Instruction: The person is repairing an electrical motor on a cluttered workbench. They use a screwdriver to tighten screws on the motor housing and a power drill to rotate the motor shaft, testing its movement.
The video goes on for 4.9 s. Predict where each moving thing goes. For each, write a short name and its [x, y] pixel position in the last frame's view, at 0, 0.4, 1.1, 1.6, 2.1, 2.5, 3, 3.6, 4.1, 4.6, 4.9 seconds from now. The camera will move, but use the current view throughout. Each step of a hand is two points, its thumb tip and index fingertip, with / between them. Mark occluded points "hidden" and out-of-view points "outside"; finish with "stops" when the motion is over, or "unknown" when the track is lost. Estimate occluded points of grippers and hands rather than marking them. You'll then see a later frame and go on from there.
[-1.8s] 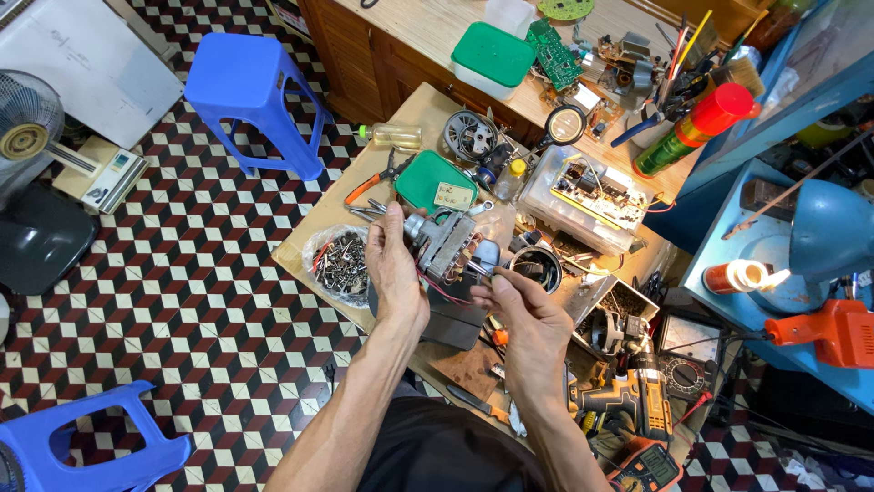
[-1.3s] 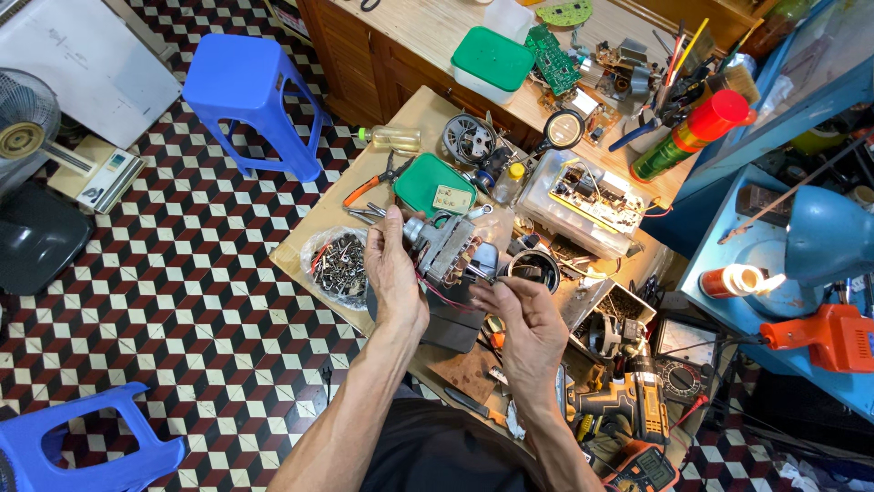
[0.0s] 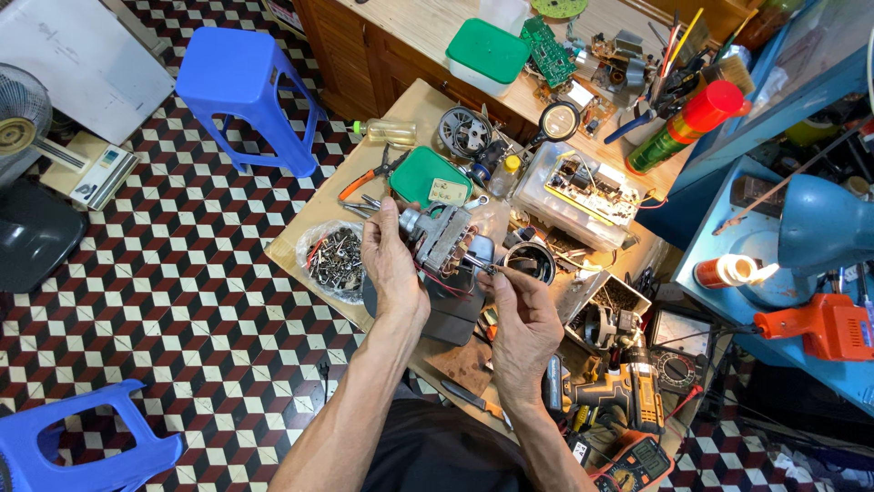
motor rear housing with gearbox: [599, 325] [599, 325] [599, 325] [599, 325] [599, 325] [599, 325] [599, 325] [599, 325] [611, 330] [617, 332] [625, 324]
right hand: [501, 283]/[500, 268] [492, 287]/[494, 265] [490, 272]/[486, 254] [477, 281]/[481, 261] [472, 277]/[470, 260] [461, 272]/[463, 256] [464, 269]/[473, 254] [658, 350]/[669, 349] [663, 343]/[662, 333] [637, 351]/[634, 310] [620, 346]/[650, 299]

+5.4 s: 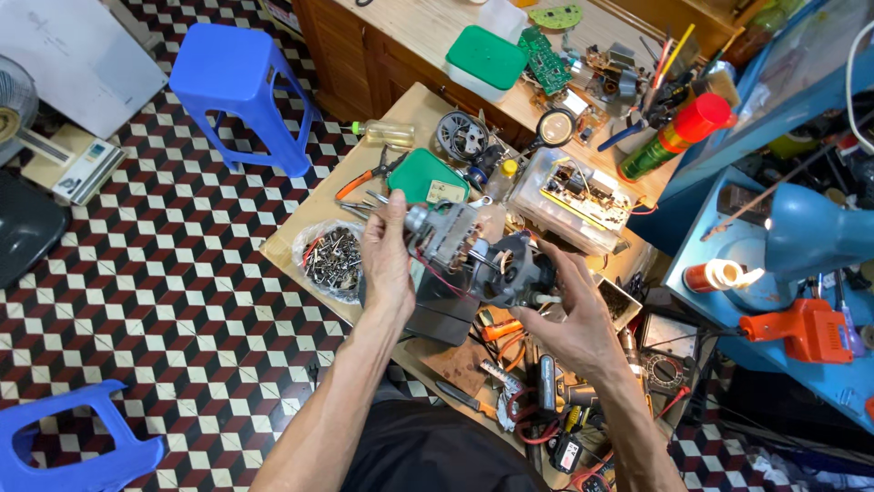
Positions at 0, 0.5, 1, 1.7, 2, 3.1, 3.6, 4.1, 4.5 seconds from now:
grey electric fan motor: [445, 235] [448, 232] [447, 229] [446, 243] [445, 241] [450, 242] [448, 244] [449, 243] [453, 255]
motor rear housing with gearbox: [515, 273] [507, 268] [505, 260] [485, 264] [484, 264] [494, 257] [495, 257] [493, 258] [496, 265]
left hand: [393, 198]/[406, 210] [395, 195]/[409, 211] [392, 192]/[405, 210] [395, 199]/[409, 211] [397, 202]/[410, 206] [421, 271]/[409, 221] [429, 252]/[424, 214] [430, 251]/[426, 215] [473, 318]/[409, 221]
right hand: [516, 312]/[542, 240] [507, 311]/[534, 240] [494, 302]/[535, 230] [482, 308]/[509, 241] [474, 301]/[504, 236] [472, 299]/[515, 225] [469, 298]/[510, 225] [465, 300]/[512, 228] [472, 301]/[523, 223]

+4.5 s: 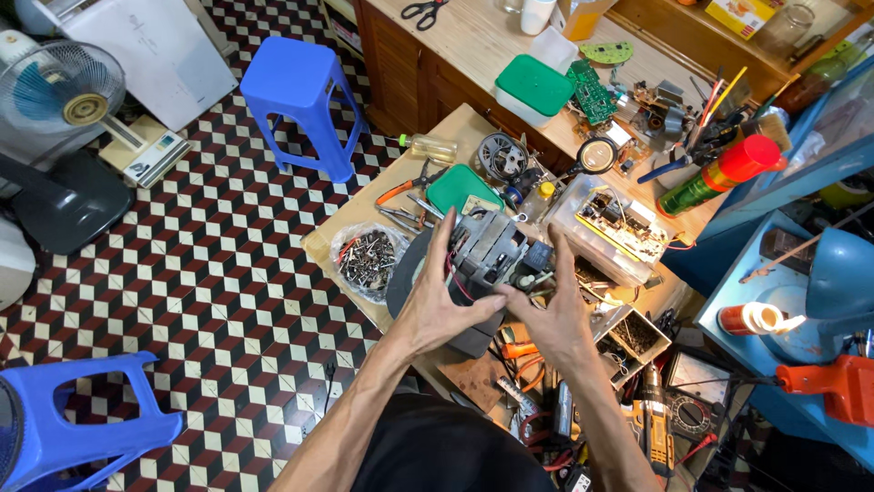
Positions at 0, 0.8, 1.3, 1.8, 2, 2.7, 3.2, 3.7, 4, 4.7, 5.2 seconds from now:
motor rear housing with gearbox: [524, 264] [516, 256] [509, 263] [512, 268] [514, 273] [508, 276] [504, 275] [509, 274] [513, 278] [515, 272] [527, 277]
left hand: [499, 308]/[446, 211] [533, 289]/[436, 208] [523, 292]/[440, 213] [522, 293]/[439, 214] [523, 295]/[444, 216] [522, 298]/[444, 220] [520, 299]/[444, 219] [523, 303]/[443, 222] [520, 304]/[449, 226] [526, 303]/[444, 221] [534, 311]/[459, 221]
right hand: [499, 291]/[555, 223] [578, 250]/[537, 225] [432, 190]/[444, 192] [408, 206]/[421, 209] [406, 204]/[420, 199] [406, 203]/[421, 200] [407, 201]/[423, 200] [611, 221]/[608, 211] [596, 389]/[590, 384] [551, 368]/[557, 370] [554, 346]/[560, 352]

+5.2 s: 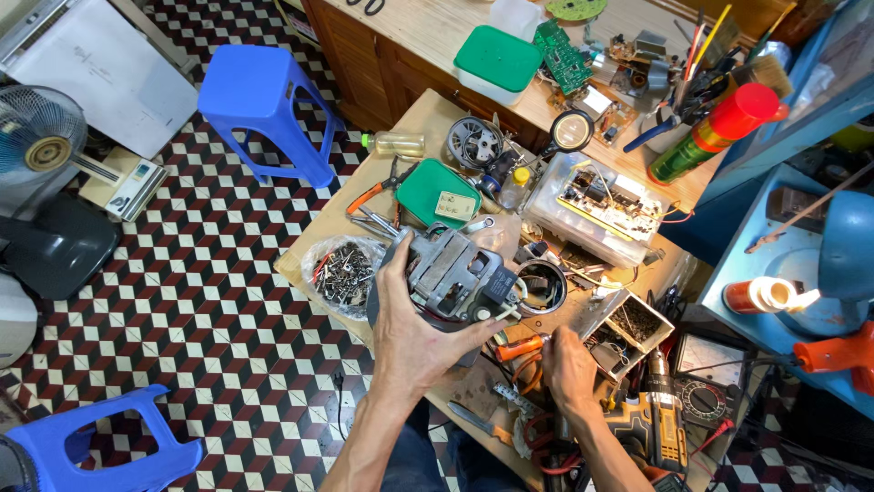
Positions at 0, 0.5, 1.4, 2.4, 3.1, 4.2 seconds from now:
grey electric fan motor: [442, 271] [446, 270] [442, 272] [435, 268] [432, 270] [439, 293]
motor rear housing with gearbox: [488, 290] [489, 295] [476, 295] [465, 294] [475, 291] [478, 308]
yellow and black cordless drill: [646, 421] [646, 421] [646, 421] [646, 421] [650, 411] [670, 482]
left hand: [500, 326]/[403, 235] [496, 330]/[409, 229] [489, 329]/[404, 232] [490, 321]/[399, 243] [487, 319]/[384, 237] [486, 328]/[406, 238]
right hand: [549, 337]/[556, 342] [512, 259]/[510, 249] [493, 261]/[495, 257] [480, 245]/[483, 237] [663, 404]/[619, 406] [667, 478]/[664, 449]

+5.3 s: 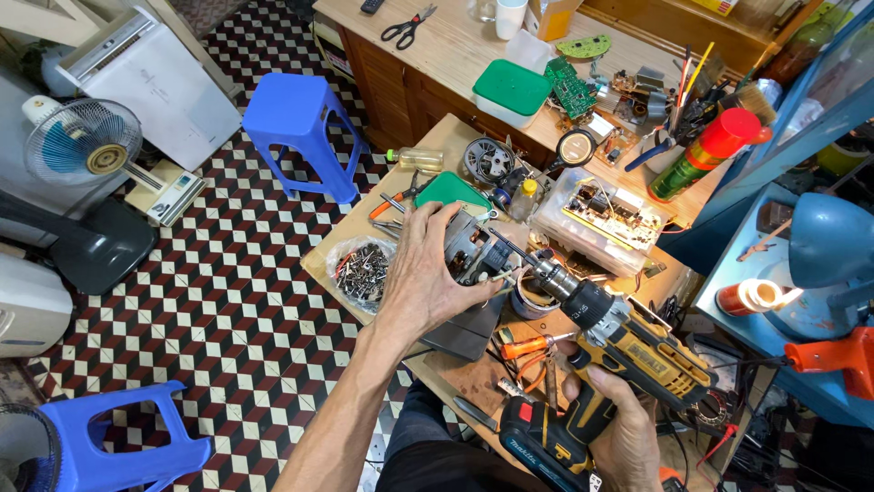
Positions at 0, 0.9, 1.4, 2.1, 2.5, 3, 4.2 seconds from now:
yellow and black cordless drill: [619, 361] [618, 360] [622, 358] [616, 359] [613, 358] [614, 357] [701, 404]
right hand: [594, 370]/[593, 336] [588, 368]/[588, 330] [587, 363]/[584, 339] [579, 361]/[574, 342] [574, 361]/[566, 347] [573, 360]/[564, 345] [661, 400]/[667, 381]

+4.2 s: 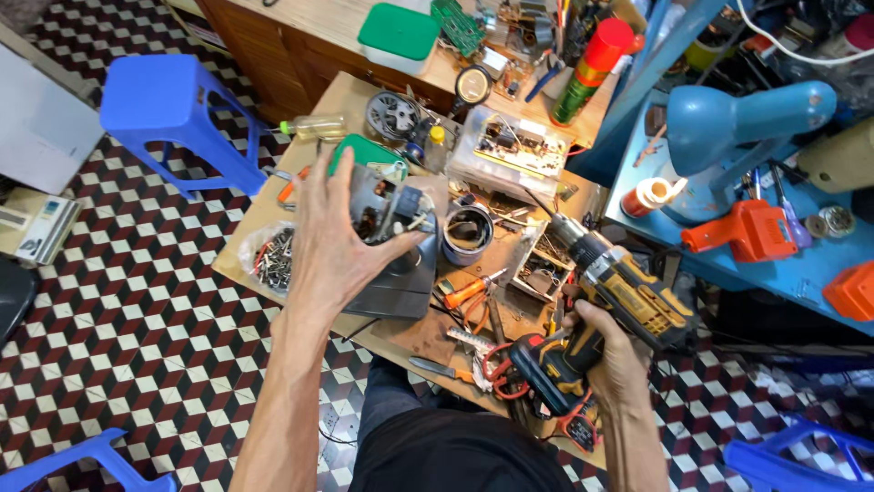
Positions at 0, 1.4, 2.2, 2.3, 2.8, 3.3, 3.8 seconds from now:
grey electric fan motor: [369, 202] [368, 211] [368, 202] [362, 205] [342, 190] [343, 194] [349, 195]
motor rear housing with gearbox: [404, 212] [412, 220] [409, 211] [403, 217] [375, 210] [375, 217] [376, 222]
yellow and black cordless drill: [617, 303] [520, 306] stops
left hand: [420, 242]/[344, 146] [288, 177]/[309, 167] [299, 174]/[312, 177] [298, 169]/[308, 177] [287, 167]/[301, 176] [291, 169]/[304, 180] [309, 193]/[334, 183]
right hand: [582, 309]/[586, 290] [477, 296]/[491, 281] [418, 269]/[425, 258] [436, 245]/[447, 226] [321, 231]/[365, 155] [328, 230]/[358, 154] [334, 232]/[372, 162]

